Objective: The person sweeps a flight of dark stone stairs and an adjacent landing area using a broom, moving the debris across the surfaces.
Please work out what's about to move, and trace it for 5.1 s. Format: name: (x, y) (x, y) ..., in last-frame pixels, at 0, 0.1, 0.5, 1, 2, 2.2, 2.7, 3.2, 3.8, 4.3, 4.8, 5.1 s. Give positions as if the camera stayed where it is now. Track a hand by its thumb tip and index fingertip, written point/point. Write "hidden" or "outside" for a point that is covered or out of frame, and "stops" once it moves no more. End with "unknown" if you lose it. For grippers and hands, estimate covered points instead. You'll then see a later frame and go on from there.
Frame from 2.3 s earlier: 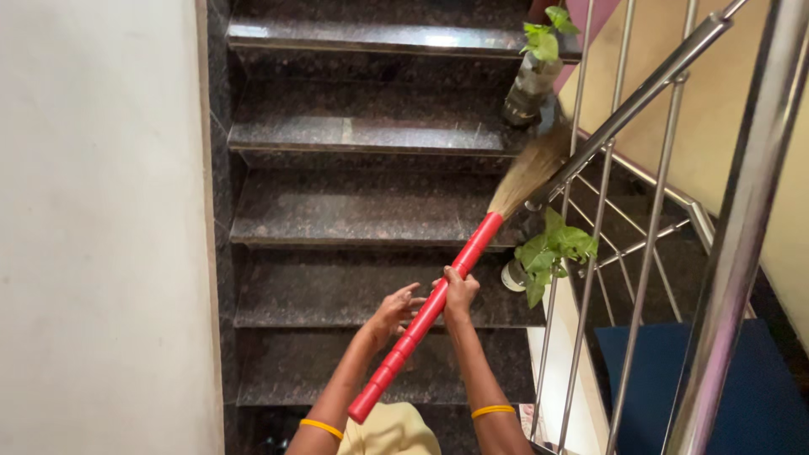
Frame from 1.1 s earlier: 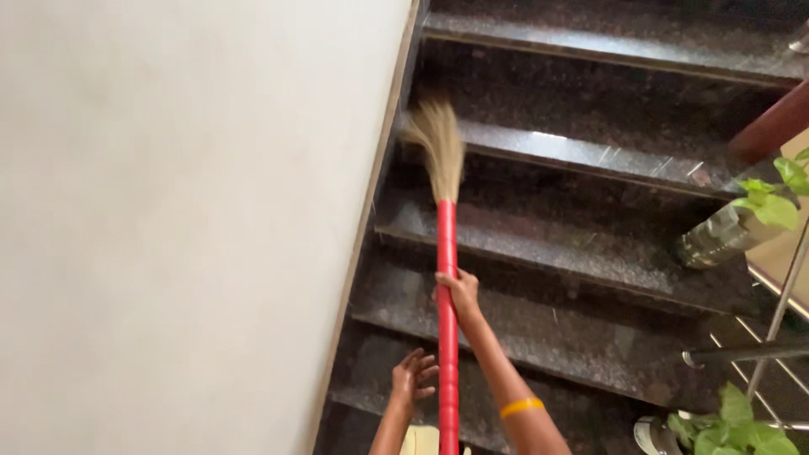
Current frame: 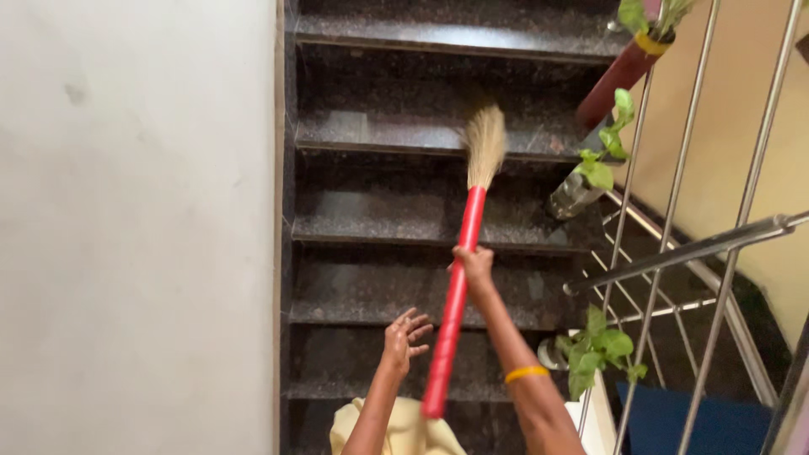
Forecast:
red-handled grass broom: (465, 250) (456, 255) (481, 256) (487, 246) (500, 224) (500, 220) (483, 232) (499, 257) (482, 264) (479, 273) (512, 275) (517, 287)
left hand: (408, 317)/(413, 309) (420, 311)/(429, 305) (441, 313)/(446, 307) (423, 296)/(429, 291) (403, 282)/(422, 280) (401, 278)/(427, 277) (406, 273)/(429, 267) (467, 327)/(466, 299) (467, 339)/(457, 295) (477, 354)/(461, 309) (493, 357)/(485, 307) (524, 351)/(499, 308)
right hand: (455, 251)/(457, 256) (445, 262)/(449, 265) (471, 270)/(473, 272) (472, 263)/(475, 264) (486, 223)/(489, 226) (497, 213)/(501, 219) (465, 232)/(466, 239) (475, 267)/(479, 270) (462, 275)/(465, 279) (463, 286)/(467, 288) (489, 290)/(493, 292) (502, 295)/(501, 300)

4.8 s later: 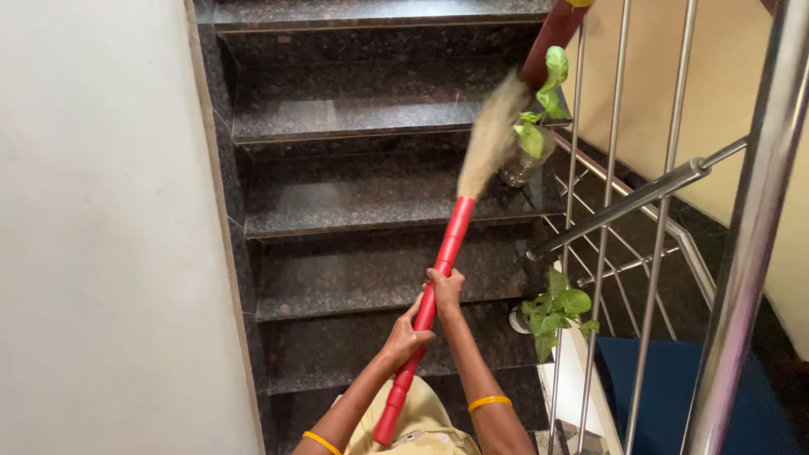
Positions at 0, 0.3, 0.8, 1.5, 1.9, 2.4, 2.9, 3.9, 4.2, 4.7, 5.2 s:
red-handled grass broom: (449, 253) (456, 264) (471, 232) (271, 150) (248, 91) (301, 90) (320, 108) (425, 111) (478, 70) (450, 70) (465, 17)
left hand: (431, 337)/(423, 288) (460, 327)/(438, 287) (466, 336)/(447, 285) (302, 200)/(275, 179) (272, 164)/(251, 143) (310, 122)/(292, 101) (345, 138)/(314, 124) (399, 159)/(397, 159) (396, 159)/(393, 159) (391, 151)/(394, 151) (361, 154)/(365, 155)
right hand: (430, 270)/(436, 272) (444, 274)/(445, 279) (453, 275)/(457, 274) (272, 169)/(280, 170) (251, 127)/(257, 130) (298, 110)/(306, 120) (318, 132)/(326, 132) (414, 126)/(420, 123) (464, 90)/(467, 94) (429, 87)/(436, 89) (444, 23)/(451, 28)

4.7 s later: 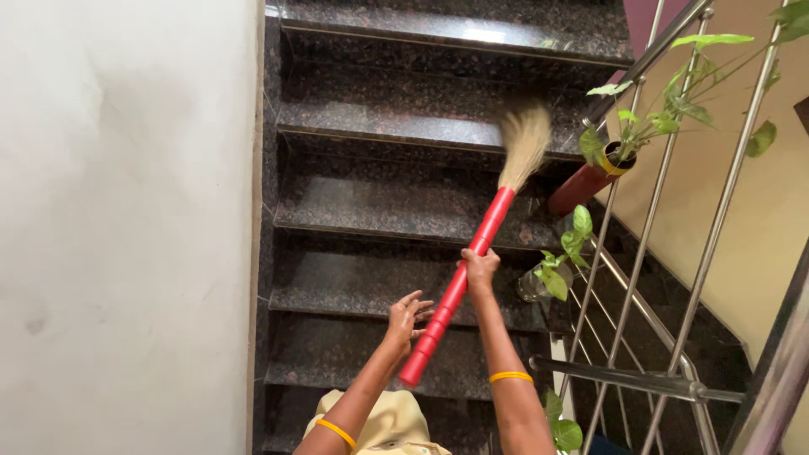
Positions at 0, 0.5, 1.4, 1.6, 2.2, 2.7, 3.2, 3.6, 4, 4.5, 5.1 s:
red-handled grass broom: (484, 236) (507, 190) (461, 242) (455, 230) (449, 216) (468, 248) (489, 264) (478, 249) (386, 195) (294, 127) (322, 95)
left hand: (417, 299)/(420, 291) (389, 300)/(392, 292) (376, 288)/(385, 283) (365, 284)/(378, 280) (355, 282)/(369, 277) (364, 284)/(376, 278) (400, 305)/(410, 299) (438, 313)/(447, 303) (398, 287)/(371, 261) (300, 185)/(275, 145) (343, 146)/(312, 118)
right hand: (462, 248)/(469, 249) (486, 190)/(492, 196) (437, 248)/(443, 252) (434, 234)/(440, 238) (417, 232)/(424, 234) (442, 260)/(448, 263) (470, 285)/(474, 285) (454, 286)/(460, 282) (379, 247)/(384, 234) (294, 150)/(299, 151) (317, 112)/(322, 113)

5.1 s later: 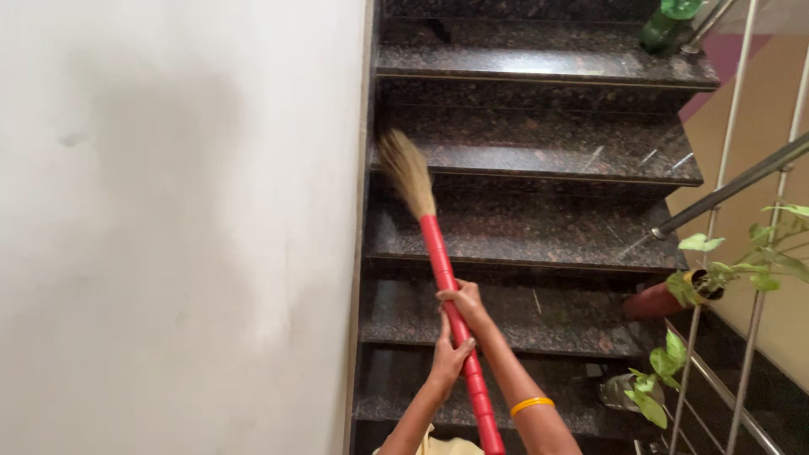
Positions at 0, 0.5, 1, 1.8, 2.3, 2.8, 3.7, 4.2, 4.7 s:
red-handled grass broom: (445, 281) (490, 283) (572, 271) (636, 266) (657, 263) (630, 287) (671, 287) (592, 210) (447, 160)
left hand: (473, 338)/(439, 304) (459, 320)/(443, 312) (503, 318)/(487, 310) (553, 335)/(549, 327) (542, 337)/(538, 329) (603, 362)/(585, 343) (597, 355)/(589, 346) (533, 309)/(533, 302) (422, 217)/(425, 215)
right hand: (439, 293)/(441, 289) (481, 301)/(487, 293) (566, 289)/(566, 287) (620, 284)/(624, 284) (635, 275)/(638, 278) (613, 303)/(613, 309) (648, 317)/(652, 319) (576, 285)/(583, 273) (443, 185)/(445, 184)

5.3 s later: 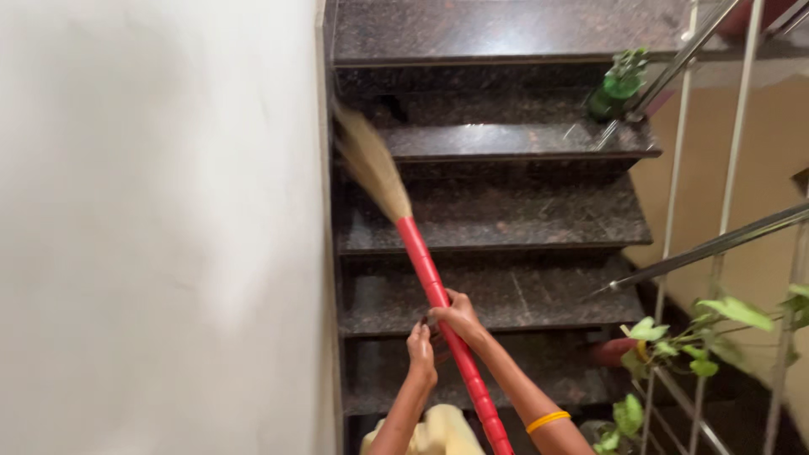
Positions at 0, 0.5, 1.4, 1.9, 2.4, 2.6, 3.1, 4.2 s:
red-handled grass broom: (430, 278) (553, 248) (574, 258) (621, 288) (624, 275) (629, 271) (625, 241) (404, 131)
left hand: (425, 322)/(431, 311) (485, 316)/(481, 308) (493, 313)/(495, 305) (549, 325)/(549, 319) (560, 326)/(559, 321) (583, 331)/(574, 322) (593, 362)/(580, 305) (431, 191)/(405, 170)
right hand: (432, 312)/(433, 300) (545, 258)/(546, 260) (560, 272)/(560, 276) (602, 296)/(607, 297) (608, 288)/(610, 291) (607, 286)/(608, 289) (587, 281)/(592, 277) (404, 167)/(407, 166)

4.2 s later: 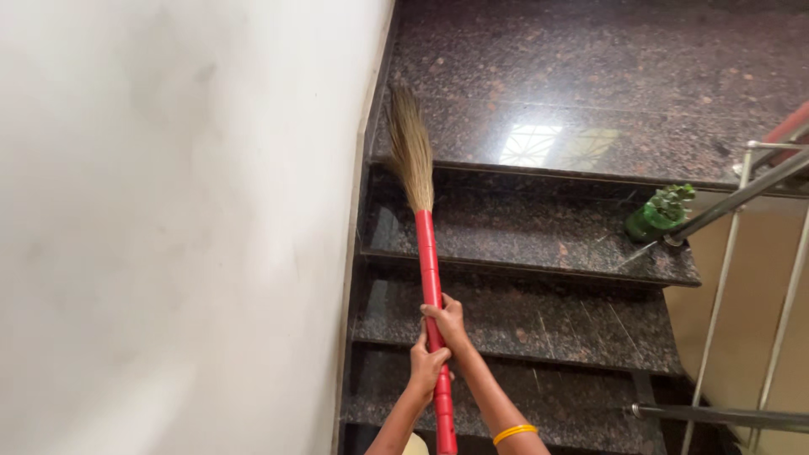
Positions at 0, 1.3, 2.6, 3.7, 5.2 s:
red-handled grass broom: (430, 272) (500, 238) (617, 222) (583, 219) (712, 170)
left hand: (448, 354)/(425, 316) (530, 363)/(494, 322) (610, 331)/(590, 279) (570, 324)/(552, 284) (667, 253)/(661, 251)
right hand: (425, 304)/(428, 300) (495, 303)/(499, 303) (581, 267)/(583, 269) (544, 275)/(551, 275) (659, 206)/(661, 214)

